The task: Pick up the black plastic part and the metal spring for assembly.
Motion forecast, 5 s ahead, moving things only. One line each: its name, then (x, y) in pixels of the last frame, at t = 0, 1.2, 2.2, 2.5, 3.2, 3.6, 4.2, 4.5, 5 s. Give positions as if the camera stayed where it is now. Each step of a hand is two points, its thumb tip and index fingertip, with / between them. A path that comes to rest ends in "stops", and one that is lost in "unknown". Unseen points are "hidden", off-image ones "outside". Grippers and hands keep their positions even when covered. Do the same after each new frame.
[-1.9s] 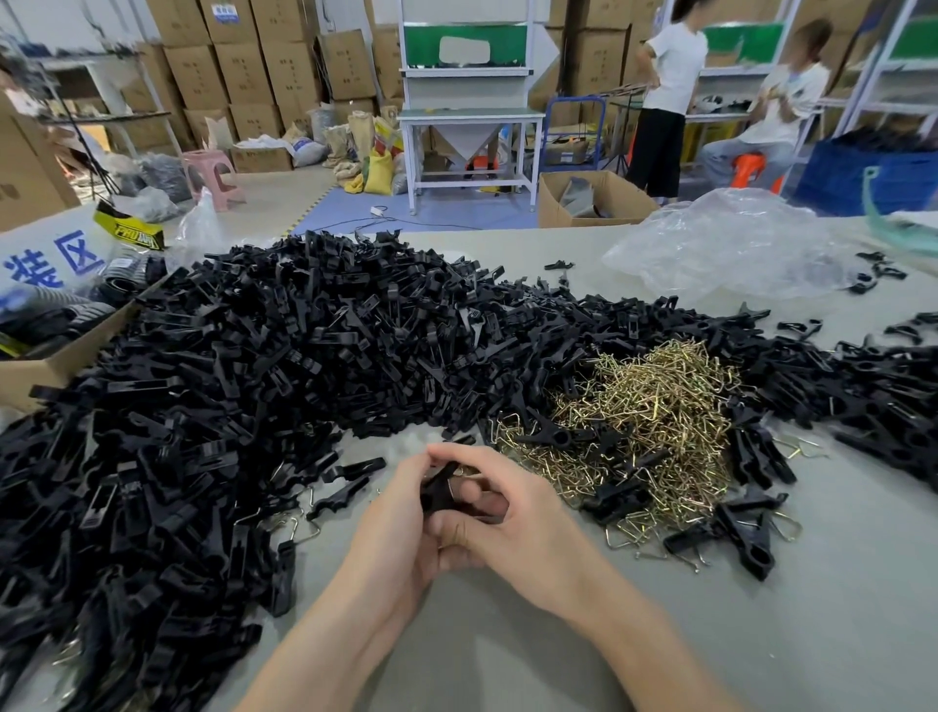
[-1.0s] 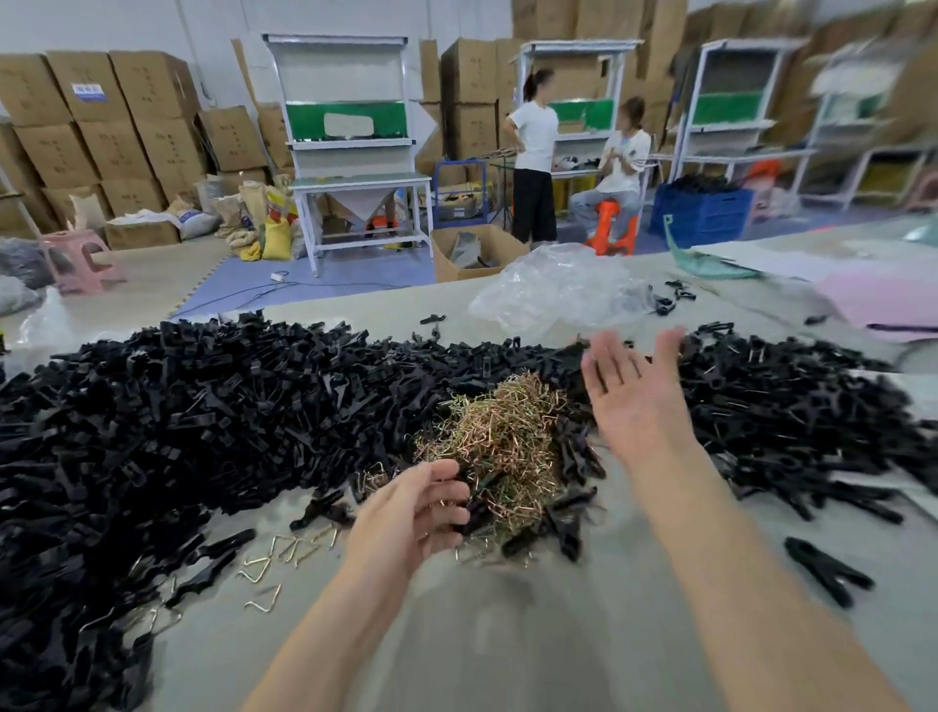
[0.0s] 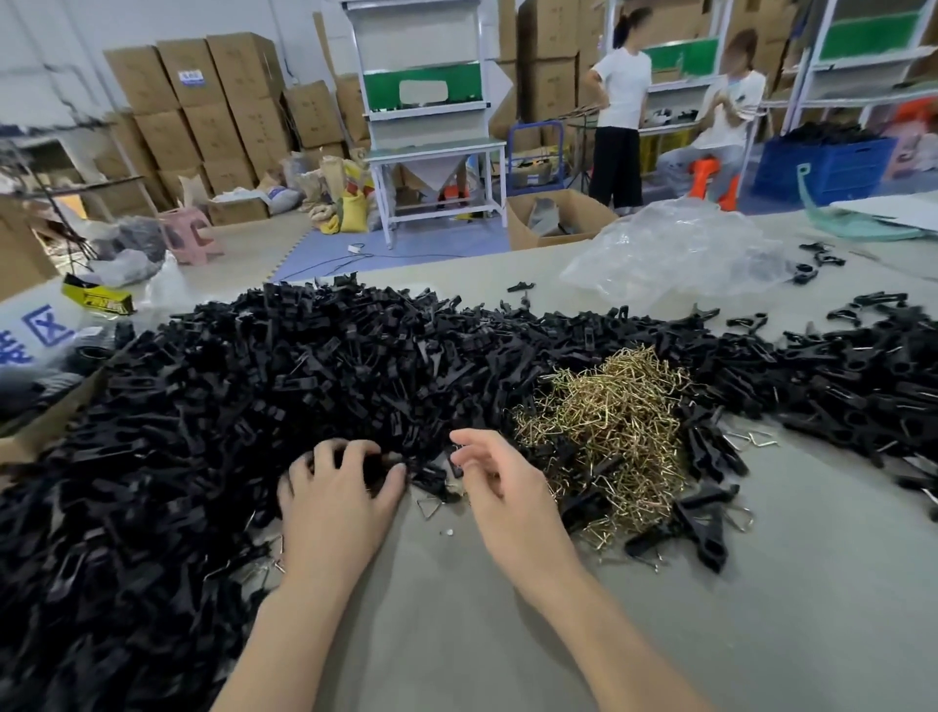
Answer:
black plastic clip: hidden (436, 504) (454, 454) (438, 455) (444, 456) (455, 467) (473, 448) stops
black plastic clip half: hidden (353, 462) (408, 456) (428, 456) hidden hidden hidden hidden hidden
left hand: (400, 471)/(368, 449) (369, 482)/(377, 445) (421, 470)/(417, 430) (427, 471)/(427, 455) (431, 473)/(434, 455) (434, 483)/(446, 464) (437, 519)/(418, 506) (430, 521)/(421, 506) (439, 510)/(443, 494)
right hand: (470, 460)/(448, 438) (423, 503)/(424, 491) (441, 476)/(436, 435) (435, 487)/(437, 428) (441, 482)/(446, 429) (458, 468)/(456, 442) (482, 444)/(478, 422) stops

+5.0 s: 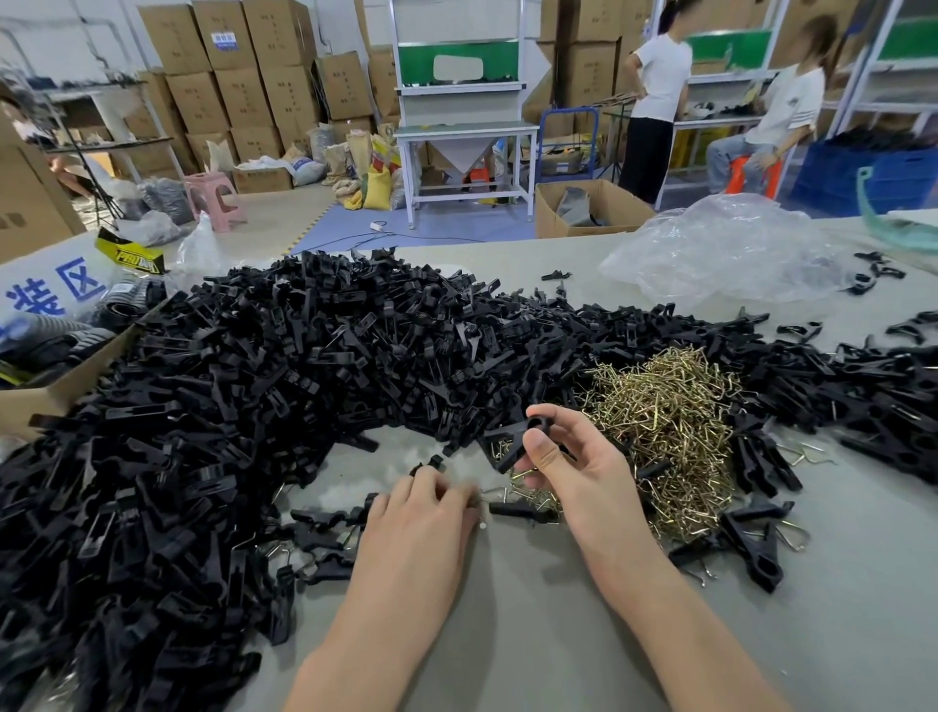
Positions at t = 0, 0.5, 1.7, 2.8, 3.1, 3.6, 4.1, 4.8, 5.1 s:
black plastic clip: (514, 439) (515, 440) (501, 442) (481, 454) (472, 465) (480, 488) (502, 504) (491, 496) (474, 474)
brass wire spring: hidden hidden (468, 459) (462, 465) (430, 461) hidden hidden hidden hidden
left hand: (475, 499)/(477, 483) (435, 488)/(443, 474) (460, 452)/(472, 464) (463, 449)/(487, 459) (449, 446)/(483, 468) (498, 445)/(528, 498) (509, 471)/(522, 495) (480, 447)/(501, 488) (469, 452)/(502, 459)
right hand: (525, 433)/(523, 414) (526, 434)/(525, 413) (514, 442)/(506, 413) (498, 455)/(489, 428) (476, 481)/(473, 450) (447, 512)/(445, 478) (455, 520)/(446, 481) (448, 512)/(446, 476) (465, 493)/(464, 457)

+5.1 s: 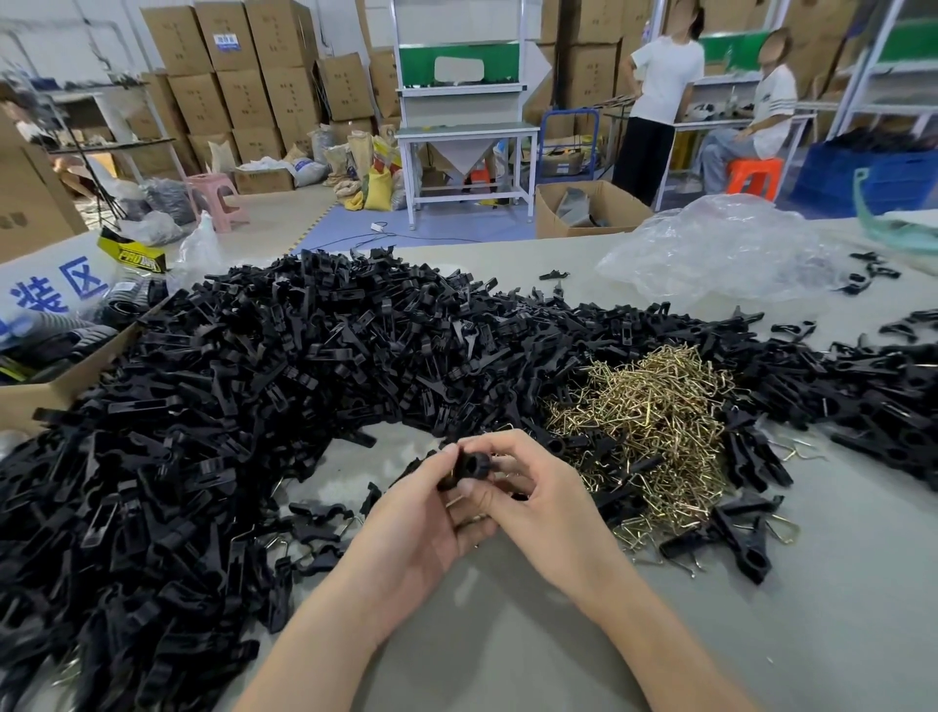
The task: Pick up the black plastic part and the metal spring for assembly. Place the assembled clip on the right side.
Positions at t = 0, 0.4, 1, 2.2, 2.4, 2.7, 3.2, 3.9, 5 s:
black plastic clip: (467, 467) (556, 433) hidden hidden hidden hidden hidden hidden hidden
black plastic clip: hidden (517, 511) (517, 511) (457, 479) (459, 474) (466, 444) (480, 427) (471, 450) (465, 456)
black plastic clip half: hidden hidden hidden hidden hidden (356, 448) (385, 428) (434, 431) hidden
left hand: (463, 445)/(496, 452) (447, 452)/(470, 446) (447, 462)/(473, 454) (437, 484)/(439, 478) (403, 465)/(417, 445) (378, 430)/(374, 393) (407, 437)/(394, 406) (437, 450)/(436, 417) (443, 461)/(464, 441)
right hand: (459, 485)/(458, 450) (547, 445)/(559, 417) (657, 416)/(670, 380) (468, 485)/(448, 461) (459, 479)/(457, 460) (470, 452)/(463, 429) (491, 433)/(479, 414) (475, 445)/(456, 427) (467, 452)/(450, 431)

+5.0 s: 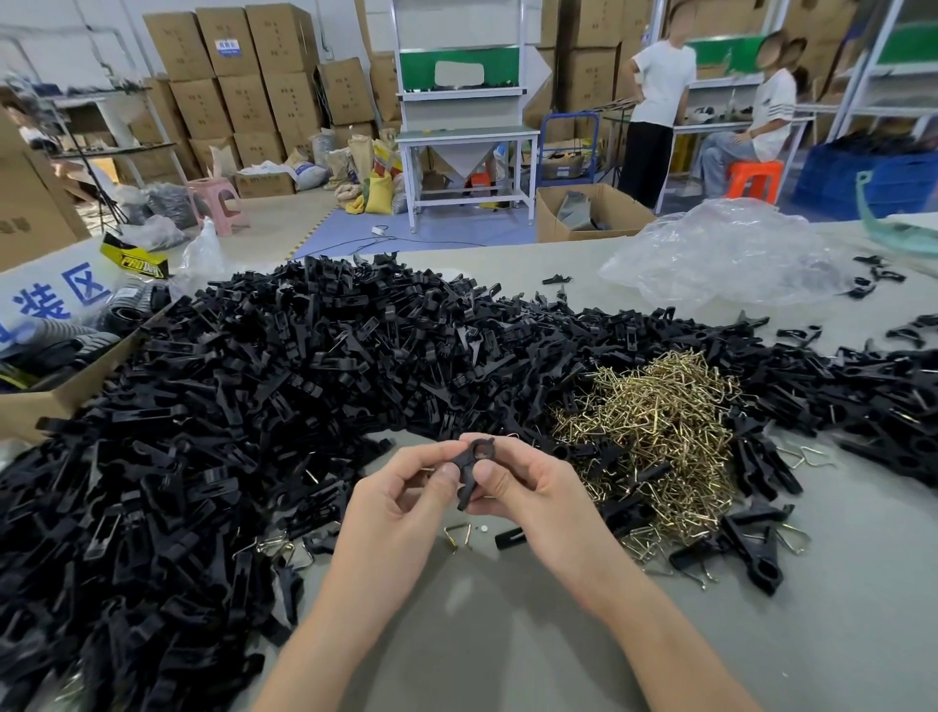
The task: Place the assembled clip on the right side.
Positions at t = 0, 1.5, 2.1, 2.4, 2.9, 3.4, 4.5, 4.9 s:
black plastic clip: (472, 467) (456, 465) (459, 464) (451, 474) (437, 482) (430, 501) (462, 449) (714, 384)
brass wire spring: (459, 537) (432, 466) (433, 468) hidden hidden hidden hidden hidden
left hand: (450, 472)/(470, 452) (415, 450)/(428, 458) (418, 455)/(435, 458) (441, 474)/(452, 480) (484, 463)/(490, 475) (406, 441)/(463, 497) (414, 444)/(496, 469) (601, 444)/(638, 474)
right hand: (474, 463)/(457, 441) (447, 485)/(459, 452) (451, 484)/(462, 451) (445, 496)/(454, 461) (443, 512)/(430, 476) (426, 538)/(414, 474) (451, 478)/(456, 445) (746, 384)/(689, 376)

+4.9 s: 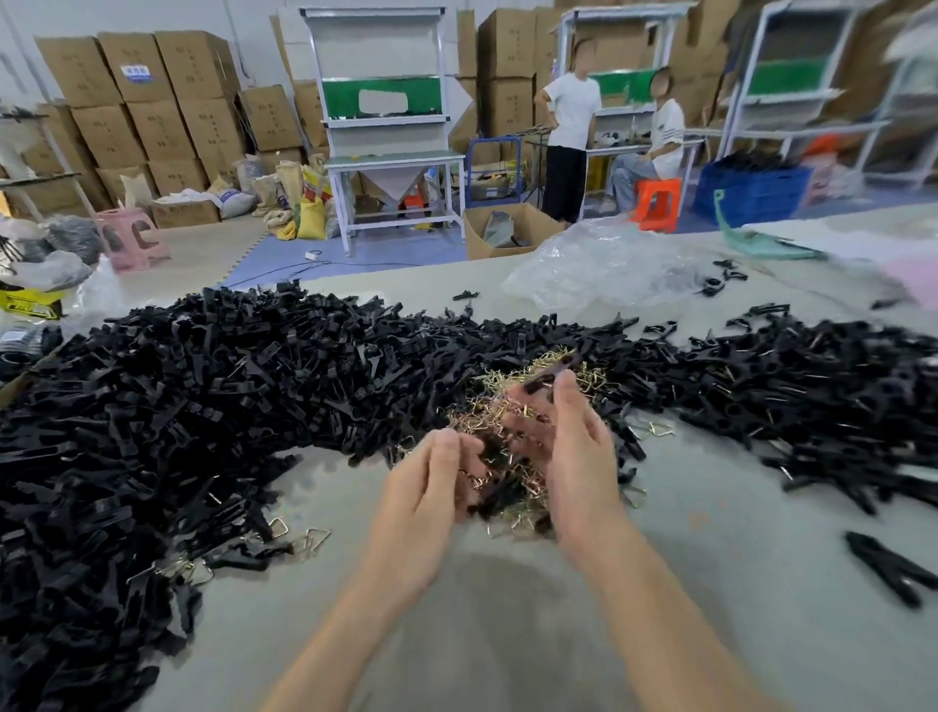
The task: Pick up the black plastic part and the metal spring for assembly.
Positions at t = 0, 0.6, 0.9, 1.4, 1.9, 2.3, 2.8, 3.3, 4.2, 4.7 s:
black plastic clip: hidden hidden hidden hidden hidden hidden (317, 518) (308, 520) (374, 452) (350, 473)
black plastic clip half: hidden hidden hidden hidden hidden (318, 489) (306, 485) (293, 481) (324, 446) (347, 455)
left hand: (452, 429)/(489, 452) (310, 526)/(278, 502) (305, 515)/(283, 503) (288, 479)/(276, 465) (256, 457)/(262, 443) (309, 456)/(325, 447) (286, 456)/(304, 447) (267, 451)/(283, 441) (293, 455)/(308, 442) (322, 464)/(331, 445)
right hand: (565, 370)/(533, 368) (438, 448)/(430, 415) (368, 479)/(353, 443) (386, 471)/(362, 445) (382, 468)/(350, 447) (334, 497)/(321, 461) (342, 494)/(329, 490) (304, 521)/(306, 497) (379, 459)/(369, 447) (352, 484)/(346, 466)

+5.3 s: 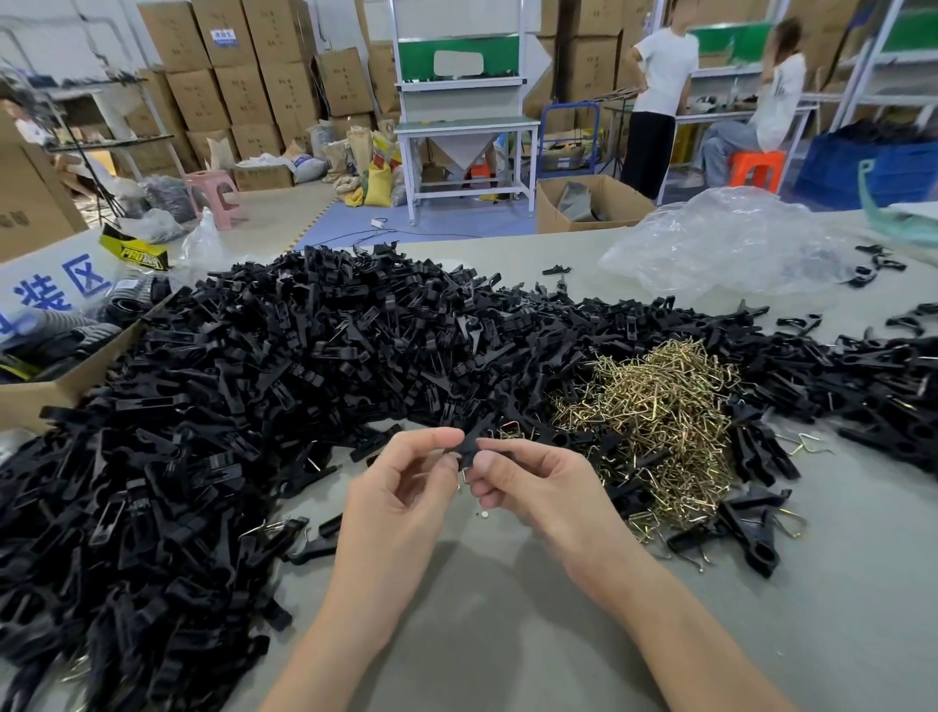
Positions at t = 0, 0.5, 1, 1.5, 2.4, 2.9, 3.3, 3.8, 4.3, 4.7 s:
black plastic clip: (469, 446) (487, 438) (530, 412) (500, 440) (479, 455) (469, 464) (466, 470) (463, 468) (467, 474) (462, 479)
brass wire spring: (455, 476) (455, 476) (455, 476) (467, 481) (431, 441) (443, 459) (441, 461) (442, 466) hidden hidden
left hand: (453, 463)/(465, 441) (472, 464)/(448, 410) (451, 487)/(432, 460) (459, 475)/(453, 467) (424, 443)/(436, 436) (436, 442)/(447, 440) (433, 446)/(448, 451) (431, 449)/(448, 458) (441, 459)/(467, 474) (492, 475)/(471, 497)
right hand: (474, 457)/(463, 441) (480, 450)/(462, 431) (516, 425)/(508, 410) (498, 454)/(493, 410) (480, 475)/(482, 448) (465, 488)/(471, 458) (460, 494)/(469, 468) (464, 489)/(469, 458) (459, 495)/(466, 463) (462, 503)/(452, 467)

